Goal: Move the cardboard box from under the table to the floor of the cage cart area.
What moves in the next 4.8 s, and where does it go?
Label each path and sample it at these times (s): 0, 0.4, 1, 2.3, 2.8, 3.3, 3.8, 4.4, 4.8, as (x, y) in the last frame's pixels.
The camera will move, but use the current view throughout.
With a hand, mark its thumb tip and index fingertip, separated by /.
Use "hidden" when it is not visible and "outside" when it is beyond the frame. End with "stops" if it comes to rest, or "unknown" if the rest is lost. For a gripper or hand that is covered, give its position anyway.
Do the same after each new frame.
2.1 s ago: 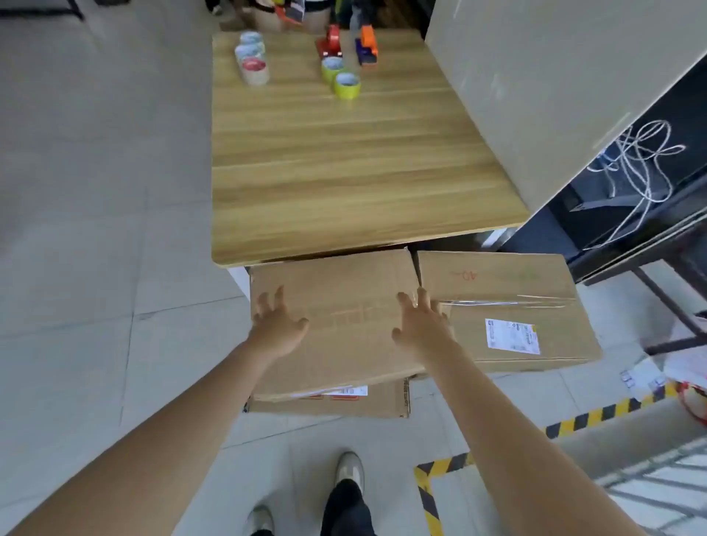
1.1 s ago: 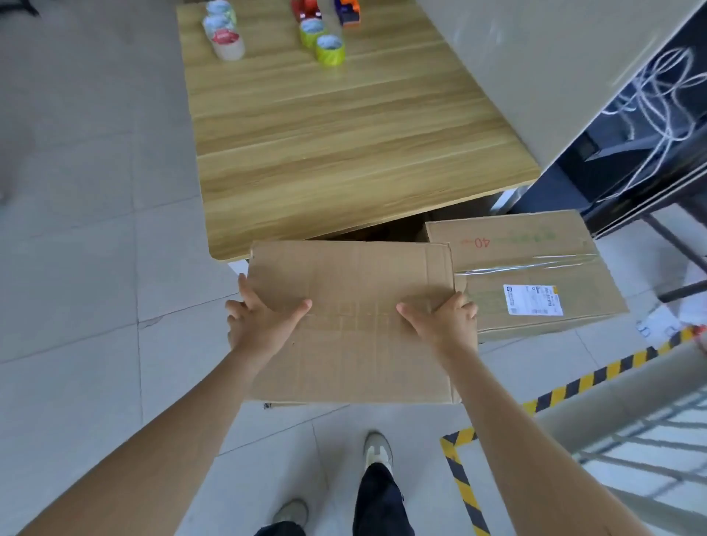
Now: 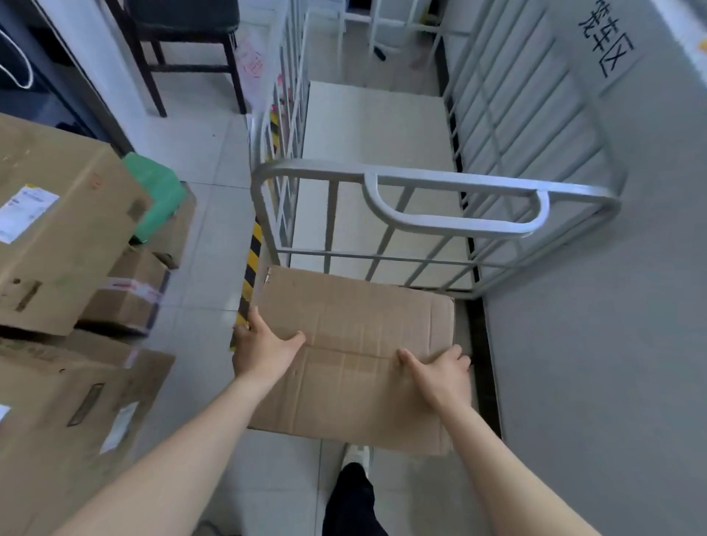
plain brown cardboard box: (351, 356) (346, 347) (339, 341) (441, 338) (438, 318) stops
cardboard box with red 40 mark: (55, 221) (55, 221) (55, 221) (55, 221) (55, 221) (55, 221) (55, 221) (52, 228) (102, 259)
left hand: (304, 330)/(254, 307) (316, 319)/(283, 306) (306, 327)/(281, 314) (414, 329)/(403, 320) (355, 325)/(348, 320) (129, 319)/(127, 312) outside outside outside
right hand: (401, 347)/(451, 349) (385, 328)/(418, 322) (361, 329)/(389, 323) (467, 331)/(496, 329) (366, 328)/(370, 327) (148, 310)/(155, 293) outside outside (11, 138)/(13, 112)

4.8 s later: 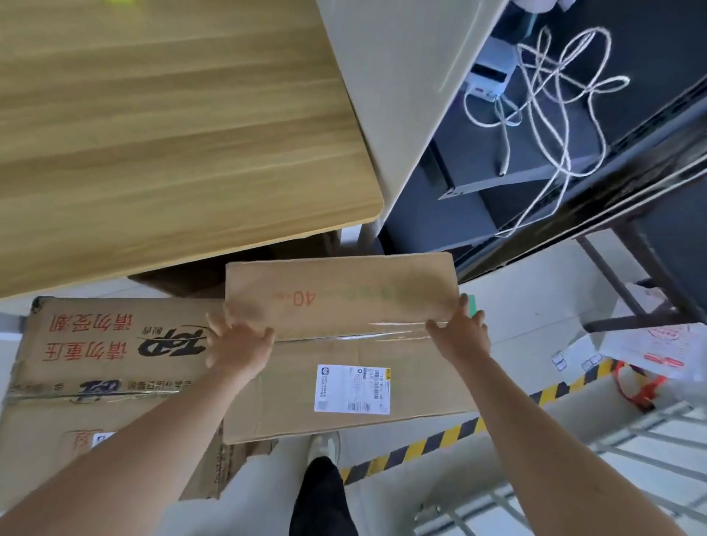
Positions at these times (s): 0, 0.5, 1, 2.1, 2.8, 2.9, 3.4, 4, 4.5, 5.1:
cardboard box with red 40 mark: (348, 345) (370, 356) (539, 387) hidden outside outside outside outside outside outside
left hand: (269, 326)/(229, 302) (293, 331)/(247, 309) (492, 325)/(405, 235) unknown
right hand: (431, 321)/(462, 296) (476, 347)/(500, 356) outside unknown

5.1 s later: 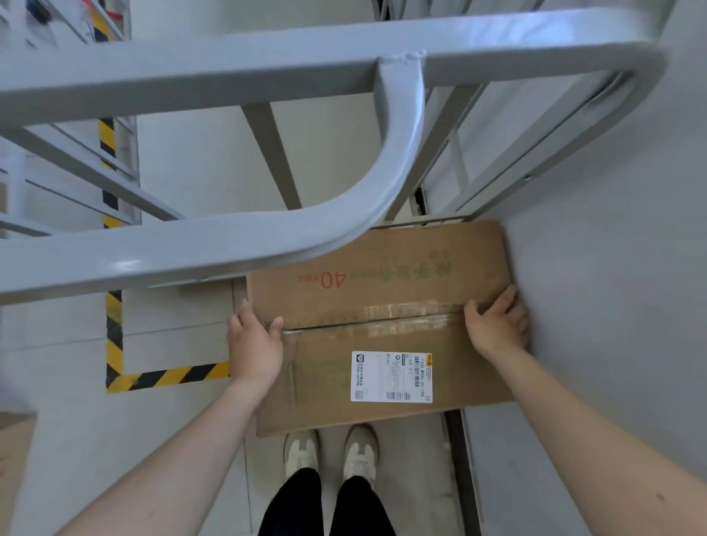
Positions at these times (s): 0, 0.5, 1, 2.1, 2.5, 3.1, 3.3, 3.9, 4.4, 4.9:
cardboard box with red 40 mark: (381, 326) (353, 306) stops
cardboard box with TOP logo and red text: outside outside outside outside outside outside outside outside (59, 438) (169, 383)
left hand: (277, 316)/(244, 301) (189, 319)/(193, 293) unknown
right hand: (469, 303)/(516, 289) (356, 292)/(366, 281) unknown

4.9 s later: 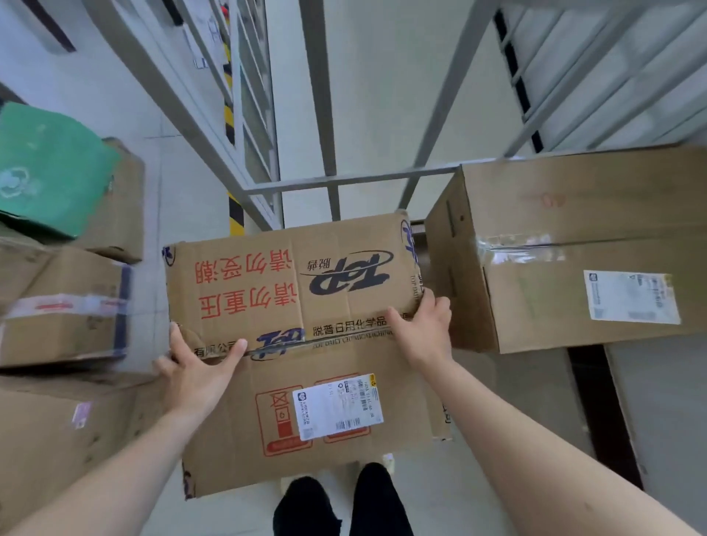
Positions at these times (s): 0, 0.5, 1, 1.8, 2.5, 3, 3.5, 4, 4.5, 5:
cardboard box with TOP logo and red text: (304, 345) (338, 317) (368, 310) (360, 261) stops
cardboard box with printed emblem drawing: (66, 442) (66, 442) (66, 442) (66, 442) (66, 442) (132, 463) (146, 461) (98, 487) outside hidden
left hand: (243, 341)/(172, 323) (289, 315)/(245, 293) (288, 338)/(270, 305) outside outside outside outside outside unknown
right hand: (387, 307)/(419, 292) (395, 294)/(428, 286) (384, 304)/(413, 287) (45, 393)/(44, 367) outside outside outside/(39, 399) outside unknown

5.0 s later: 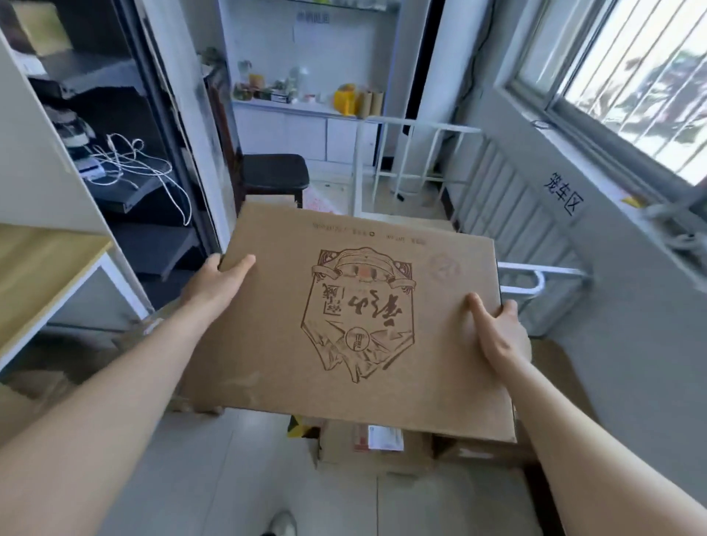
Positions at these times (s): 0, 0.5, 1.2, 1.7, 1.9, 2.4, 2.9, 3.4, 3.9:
cardboard box with printed emblem drawing: (356, 318) (384, 374) (384, 363) (378, 353) stops
SF cardboard box with handwritten 6: (144, 329) (144, 329) (144, 329) (144, 329) (144, 329) (144, 329) (144, 329) (167, 336) (194, 275)
left hand: (250, 252)/(233, 258) (317, 303)/(296, 306) (361, 344)/(342, 344) (340, 339)/(334, 336) (306, 318)/(308, 319) (145, 308)/(151, 309) (129, 328)/(128, 339) (147, 341)/(121, 351) (160, 259)/(144, 272)
right hand: (475, 293)/(495, 307) (487, 338)/(499, 352) (417, 348)/(434, 343) (398, 351)/(410, 344) (360, 322)/(368, 314) (206, 288)/(212, 284) (182, 298)/(193, 296) (185, 307)/(200, 297) (220, 247)/(241, 251)

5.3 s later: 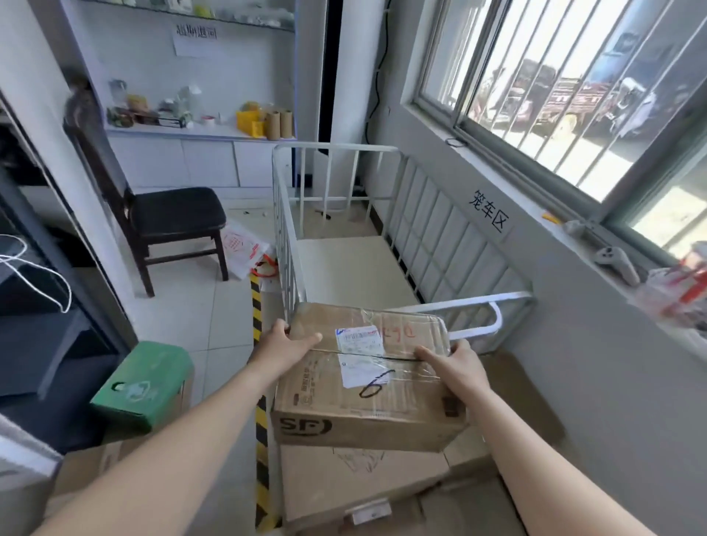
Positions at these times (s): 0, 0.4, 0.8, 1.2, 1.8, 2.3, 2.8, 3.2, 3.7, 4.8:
SF cardboard box with handwritten 6: (367, 374) (373, 416) (372, 408) (361, 394) (361, 394) (361, 394) (361, 394) (361, 394) (361, 394) hidden
small cardboard box with crossed red-and-white tape: (88, 470) (88, 470) (88, 470) (88, 470) (88, 470) (88, 470) (88, 470) (96, 476) (93, 413) (318, 398)
left hand: (321, 332)/(292, 327) (337, 398)/(312, 398) (345, 398)/(315, 394) (329, 380)/(307, 370) (63, 427)/(62, 425) (27, 451)/(28, 446) (68, 506)/(55, 487) (94, 496)/(54, 492) (90, 423)/(54, 415) (271, 323)/(230, 312)
right hand: (415, 348)/(444, 351) (409, 390)/(431, 387) (402, 381)/(419, 379) (377, 367)/(381, 359) (176, 362)/(174, 348) (139, 418)/(125, 406) (147, 480)/(148, 462) (127, 492)/(149, 459) (139, 408)/(168, 392) (356, 321)/(383, 296)

